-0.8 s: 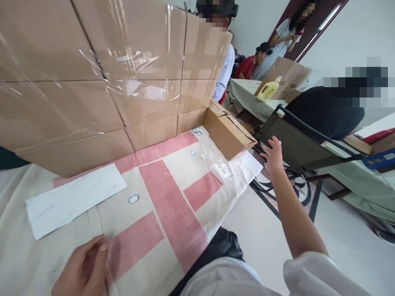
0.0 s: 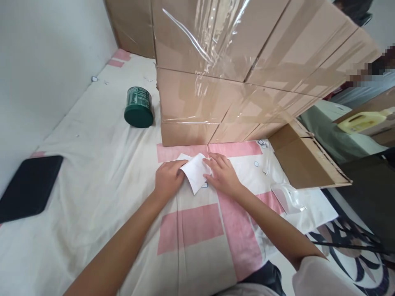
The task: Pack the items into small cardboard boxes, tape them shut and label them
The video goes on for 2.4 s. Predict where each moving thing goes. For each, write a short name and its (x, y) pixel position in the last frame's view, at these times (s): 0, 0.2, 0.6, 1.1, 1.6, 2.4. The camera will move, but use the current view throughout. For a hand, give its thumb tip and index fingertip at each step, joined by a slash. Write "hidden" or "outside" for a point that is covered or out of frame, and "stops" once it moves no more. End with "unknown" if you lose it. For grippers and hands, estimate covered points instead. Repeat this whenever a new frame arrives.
white sheet of blue-bordered labels: (194, 171) (199, 174) (217, 178) (235, 173) (228, 160) (236, 160)
left hand: (182, 169)/(188, 162) (189, 167)/(192, 164) (214, 183)/(209, 187) (210, 190)/(208, 181) (209, 186)/(210, 186) (150, 147)/(153, 149)
right hand: (206, 175)/(204, 160) (220, 173)/(217, 156) (229, 171)/(228, 166) (250, 168)/(245, 161) (236, 169)/(233, 158) (165, 155)/(163, 139)

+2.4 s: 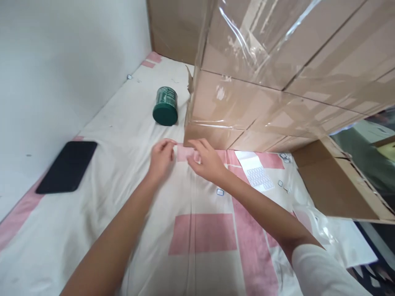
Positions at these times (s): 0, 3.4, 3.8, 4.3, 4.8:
green tin can: (165, 106) outside (322, 246) outside (333, 247)
long small cardboard box with flaps: hidden hidden (280, 229) (272, 209) (277, 220)
left hand: (174, 146)/(176, 148) outside/(279, 212) (271, 281)/(248, 188) outside/(286, 222) unknown

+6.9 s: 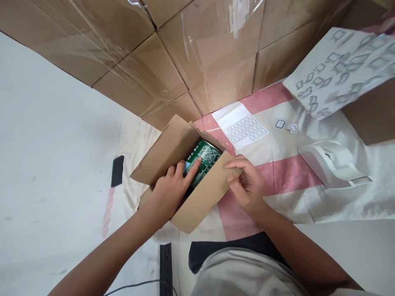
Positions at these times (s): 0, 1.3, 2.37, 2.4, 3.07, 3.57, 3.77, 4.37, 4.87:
green tin can: (201, 163) (198, 178) (191, 170) (191, 169) (192, 173) stops
long small cardboard box with flaps: (185, 173) (187, 186) (191, 176) (191, 175) (190, 180) (194, 178) stops
strip of clear tape: hidden hidden hidden hidden hidden hidden hidden (348, 177) (363, 189)
left hand: (175, 182)/(198, 160) (170, 198)/(188, 193) (157, 202)/(147, 183) (158, 199)/(144, 180) (174, 196)/(177, 177) (257, 233)/(285, 238) (361, 219)/(384, 167) (356, 182)/(361, 141) (352, 183)/(364, 141)
right hand: (229, 177)/(226, 170) (238, 180)/(237, 179) (235, 176)/(233, 160) (236, 175)/(236, 154) (234, 174)/(218, 163) outside/(364, 174) (391, 170)/(368, 173) (339, 166)/(358, 183) (362, 185)/outside

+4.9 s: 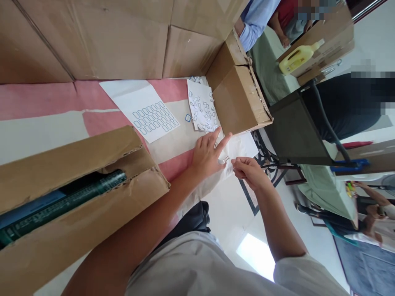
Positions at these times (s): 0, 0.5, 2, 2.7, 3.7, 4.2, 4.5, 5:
strip of clear tape: (230, 162) (229, 166) (227, 169) (254, 189) (218, 233) (239, 287) (220, 282) hidden
left hand: (224, 159)/(230, 134) (222, 160)/(229, 134) (222, 160)/(228, 134) (238, 150)/(230, 141) (144, 248)/(116, 262) (152, 229)/(121, 227) (169, 242)/(166, 212) outside
right hand: (230, 160)/(242, 169) (229, 166)/(241, 176) (228, 170)/(238, 178) (258, 188)/(253, 197) (201, 215)/(198, 212) (207, 274)/(214, 266) (192, 271)/(202, 264) (165, 221)/(166, 185)

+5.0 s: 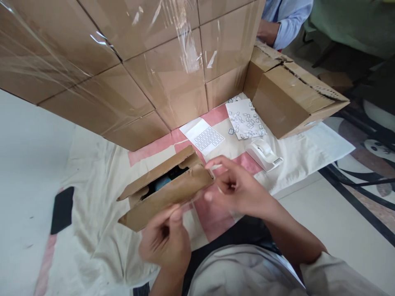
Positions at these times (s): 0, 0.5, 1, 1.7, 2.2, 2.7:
long small cardboard box with flaps: (165, 189) (165, 185) (168, 183) (170, 182) (169, 184) (169, 186)
strip of clear tape: (194, 199) (192, 177) (191, 171) (188, 169) (188, 172) (188, 172)
left hand: (175, 209)/(174, 209) (187, 177)/(185, 176) (182, 171)/(179, 168) (192, 181)/(171, 158) unknown
right hand: (206, 192)/(206, 173) (197, 172)/(178, 167) (200, 174)/(180, 165) (203, 174)/(183, 155) (239, 167)/(231, 154) (277, 137)/(270, 136)

